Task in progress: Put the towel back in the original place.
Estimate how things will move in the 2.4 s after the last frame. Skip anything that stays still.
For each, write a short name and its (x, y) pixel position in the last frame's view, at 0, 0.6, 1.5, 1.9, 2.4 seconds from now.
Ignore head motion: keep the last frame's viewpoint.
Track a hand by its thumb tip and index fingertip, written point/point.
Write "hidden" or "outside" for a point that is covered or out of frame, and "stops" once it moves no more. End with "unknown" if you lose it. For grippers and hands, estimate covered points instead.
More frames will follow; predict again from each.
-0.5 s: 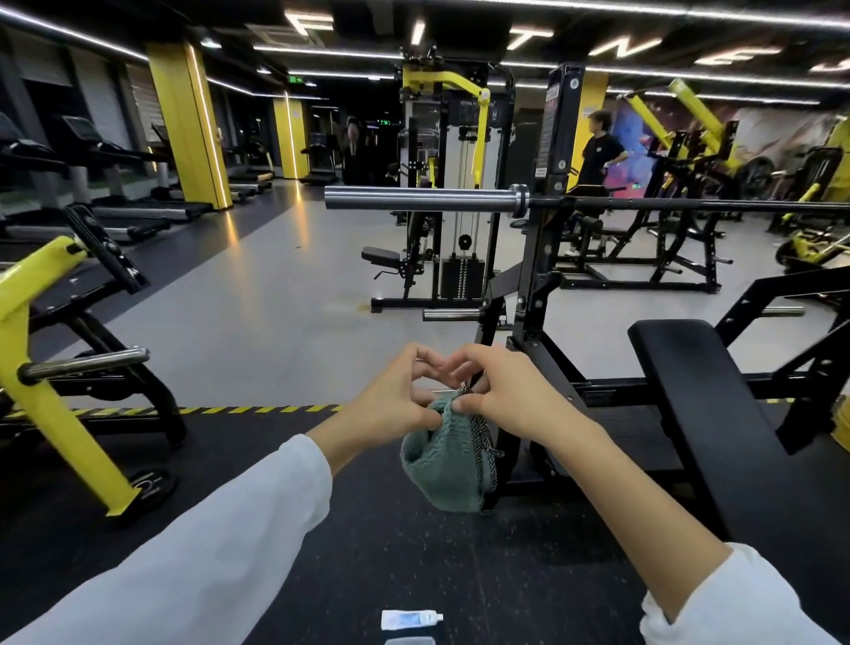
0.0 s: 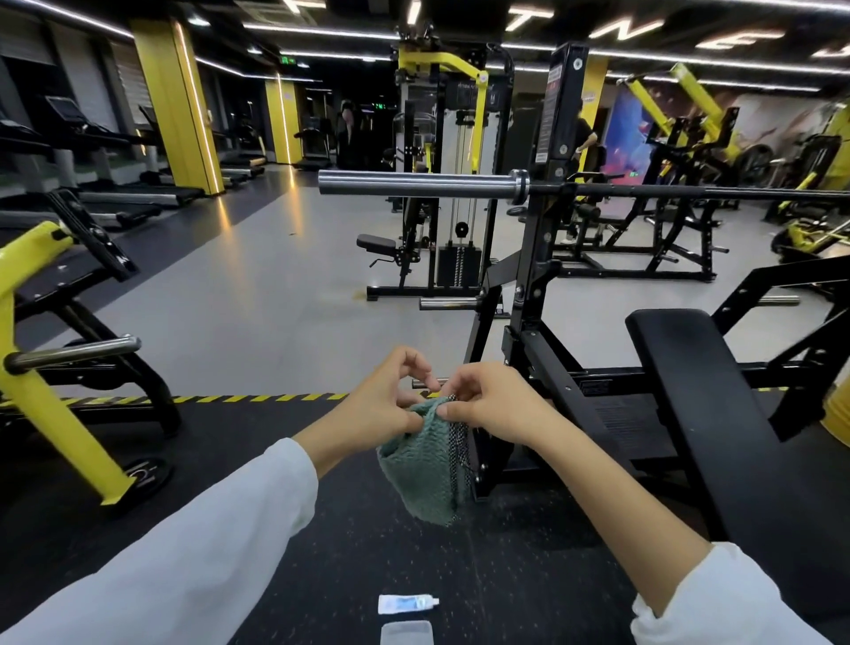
green towel: (425, 463) (428, 469) outside outside outside
left hand: (417, 422)/(427, 376) (388, 445)/(399, 452) (388, 627)/(391, 626) outside outside
right hand: (433, 411)/(438, 405) (448, 441)/(450, 433) (434, 629)/(429, 625) outside outside

